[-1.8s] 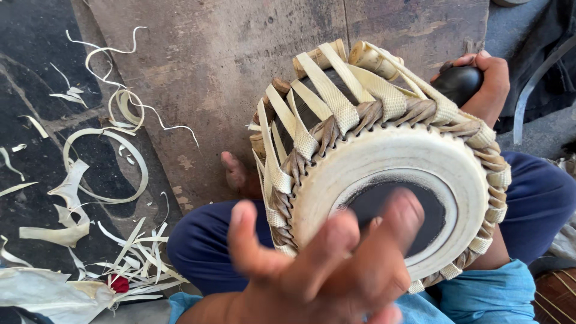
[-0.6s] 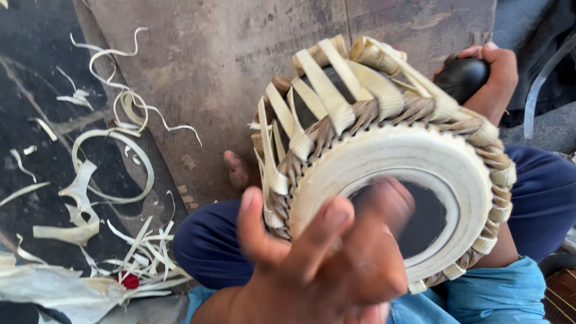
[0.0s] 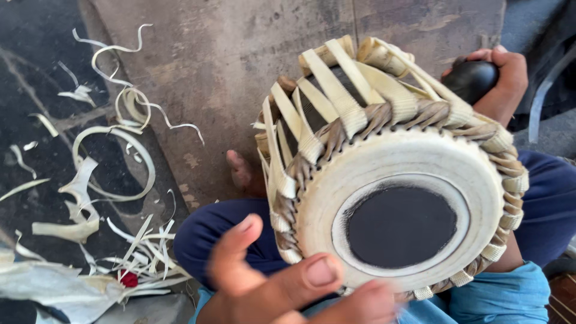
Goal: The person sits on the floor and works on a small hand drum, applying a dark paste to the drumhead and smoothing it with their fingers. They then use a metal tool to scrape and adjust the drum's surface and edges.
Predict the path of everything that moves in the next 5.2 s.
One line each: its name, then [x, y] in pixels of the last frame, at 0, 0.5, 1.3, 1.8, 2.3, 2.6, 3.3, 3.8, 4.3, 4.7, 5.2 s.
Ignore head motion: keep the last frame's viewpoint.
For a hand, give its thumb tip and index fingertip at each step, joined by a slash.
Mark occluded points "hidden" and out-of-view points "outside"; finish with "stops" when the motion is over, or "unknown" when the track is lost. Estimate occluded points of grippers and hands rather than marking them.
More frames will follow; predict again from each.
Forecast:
small hand drum with laced straps: [389, 176] [393, 177] [383, 200] [362, 245] [359, 267] [353, 291] outside outside outside outside outside
smooth black polishing stone: [472, 80] [471, 78] [570, 224] hidden hidden hidden hidden [358, 310] [355, 303] [352, 297] [349, 291]
left hand: [374, 287]/[377, 286] [217, 165]/[221, 140] [283, 239]/[284, 113] [287, 222]/[295, 117] [281, 218]/[293, 120] [280, 224]/[293, 131] [283, 296]/[226, 292] outside/[332, 318] [395, 296]/[356, 240] [383, 286]/[380, 249] [394, 286]/[382, 246]
right hand: [511, 46]/[486, 54] [509, 49]/[483, 56] [447, 195]/[443, 165] outside/[339, 280] [291, 302]/[332, 261] [351, 173]/[391, 145] [379, 309]/[380, 300] [377, 314]/[378, 300] [344, 309]/[344, 280] [346, 323]/[346, 307] outside

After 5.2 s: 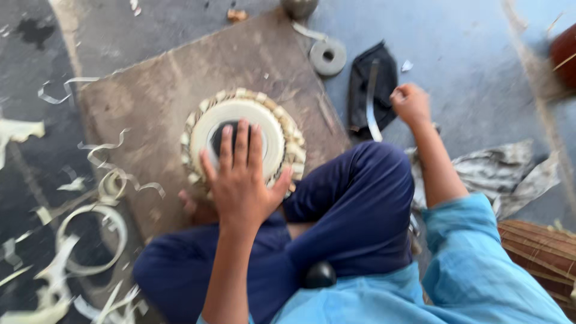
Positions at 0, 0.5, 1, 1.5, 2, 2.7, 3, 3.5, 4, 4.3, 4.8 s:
small hand drum with laced straps: [243, 144] [253, 120] [259, 121] [259, 113] [256, 110] [264, 102] [259, 101] [252, 109] [254, 107] [254, 106] [252, 114]
black cloth: [372, 90] [370, 80] [361, 87] [355, 89] stops
left hand: [289, 165]/[255, 124] [291, 161]/[257, 124] [289, 161]/[256, 127] [290, 159]/[258, 126] [289, 157]/[258, 125] [289, 153]/[259, 124] [291, 152]/[260, 123] [290, 155]/[261, 128] stops
right hand: [388, 92]/[391, 88] [366, 90]/[367, 83] [374, 112]/[368, 89] [364, 115]/[358, 95] [371, 105]/[363, 86] [374, 114]/[359, 98] [371, 115]/[359, 94] [373, 113]/[359, 93] [375, 118]/[358, 103] [375, 121]/[358, 97] [373, 118]/[356, 107]

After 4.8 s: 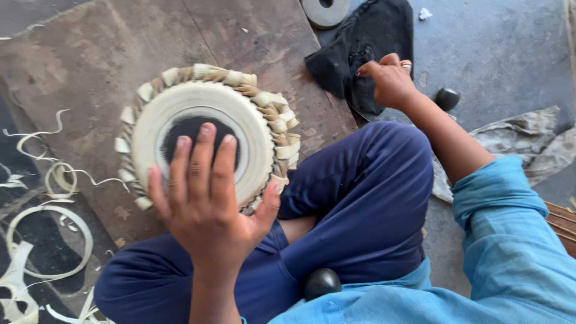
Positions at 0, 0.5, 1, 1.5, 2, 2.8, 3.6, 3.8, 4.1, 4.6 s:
small hand drum with laced straps: [207, 140] [205, 131] [206, 128] [208, 128] [211, 132] [208, 128] [205, 128] [206, 131] [205, 128] [213, 133]
left hand: [275, 176]/[229, 140] [276, 171]/[232, 134] [276, 173]/[232, 138] [279, 168]/[237, 132] [281, 169]/[240, 135] [281, 167]/[238, 133] [276, 167]/[232, 134] [274, 168]/[231, 135] [275, 167]/[232, 132] [279, 178]/[241, 144]
right hand: [382, 86]/[362, 71] [381, 81]/[364, 61] [393, 73]/[376, 57] [381, 67]/[366, 49] [383, 66]/[364, 57] [388, 71]/[370, 50] [380, 78]/[368, 60] [383, 76]/[369, 63] [402, 68]/[393, 43] [391, 137]/[377, 100]

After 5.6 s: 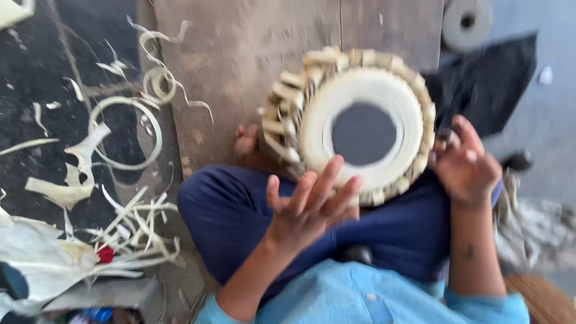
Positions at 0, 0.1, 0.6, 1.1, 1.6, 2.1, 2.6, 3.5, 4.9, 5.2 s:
small hand drum with laced straps: [349, 126] [349, 126] [349, 126] [349, 126] [345, 129] [347, 127] [345, 125] [355, 113] [359, 113] [362, 126]
left hand: [359, 225]/[354, 194] [364, 238]/[359, 199] [395, 198]/[358, 126] [295, 90]/[301, 54] [301, 129]/[326, 74] [305, 125]/[330, 73] [305, 122]/[330, 73] [294, 101]/[317, 60] [295, 100]/[315, 58] [300, 109]/[327, 64]
right hand: [475, 161]/[458, 132] [481, 164]/[460, 133] [476, 159]/[456, 128] [494, 185]/[471, 149] [398, 234]/[383, 145] [367, 225]/[372, 148] [360, 229]/[365, 154] [477, 125]/[493, 103] [474, 127]/[481, 110] [463, 161]/[484, 115]

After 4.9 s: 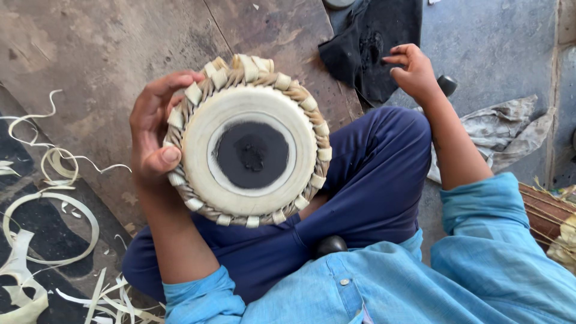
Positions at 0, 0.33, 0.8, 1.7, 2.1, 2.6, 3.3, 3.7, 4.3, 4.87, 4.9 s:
small hand drum with laced straps: [247, 142] [262, 150] [265, 151] [257, 151] [259, 154] [261, 154] [264, 159] [269, 155] [259, 159] stops
left hand: [176, 152]/[187, 86] [188, 157]/[202, 88] [198, 157]/[211, 90] [189, 157]/[207, 95] [195, 162]/[213, 100] [192, 164]/[208, 101] [201, 161]/[214, 100] [206, 159]/[217, 97] [194, 164]/[210, 100] stops
right hand: [394, 70]/[393, 50] [382, 127]/[383, 77] [302, 226]/[283, 161] [279, 249]/[275, 161] [288, 254]/[286, 166] [278, 285]/[277, 187] [280, 280]/[280, 186] [280, 272]/[279, 182] [288, 276]/[290, 175] [278, 263]/[265, 174] [293, 260]/[278, 169]

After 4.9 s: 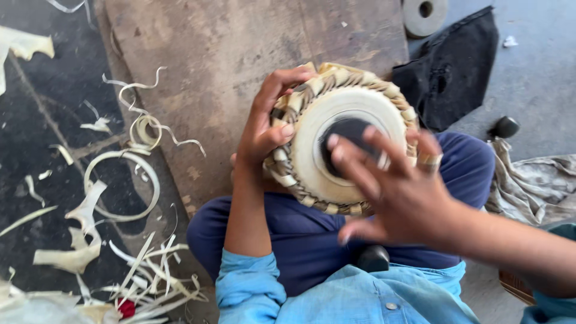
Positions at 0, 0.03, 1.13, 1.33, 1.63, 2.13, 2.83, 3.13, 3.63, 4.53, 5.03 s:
small hand drum with laced straps: [340, 140] [340, 139] [337, 127] [336, 125] [332, 127] [345, 137] [351, 141] [348, 143] [338, 131] [331, 125] [342, 138]
left hand: [289, 130]/[306, 77] [289, 129]/[306, 77] [286, 120]/[290, 71] [284, 117]/[288, 67] [279, 118]/[286, 67] [292, 126]/[308, 72] [304, 129]/[319, 78] [302, 132]/[316, 81] [285, 122]/[297, 71] [280, 114]/[288, 67] [290, 127]/[306, 78]
right hand: [337, 235]/[342, 150] [353, 235]/[356, 148] [426, 106]/[436, 71] [427, 108]/[433, 76] [434, 110]/[435, 87] [480, 137]/[468, 95] [359, 229]/[361, 152] [404, 241]/[384, 153] [467, 84]/[478, 54] [440, 108]/[447, 88] [420, 189]/[437, 133]

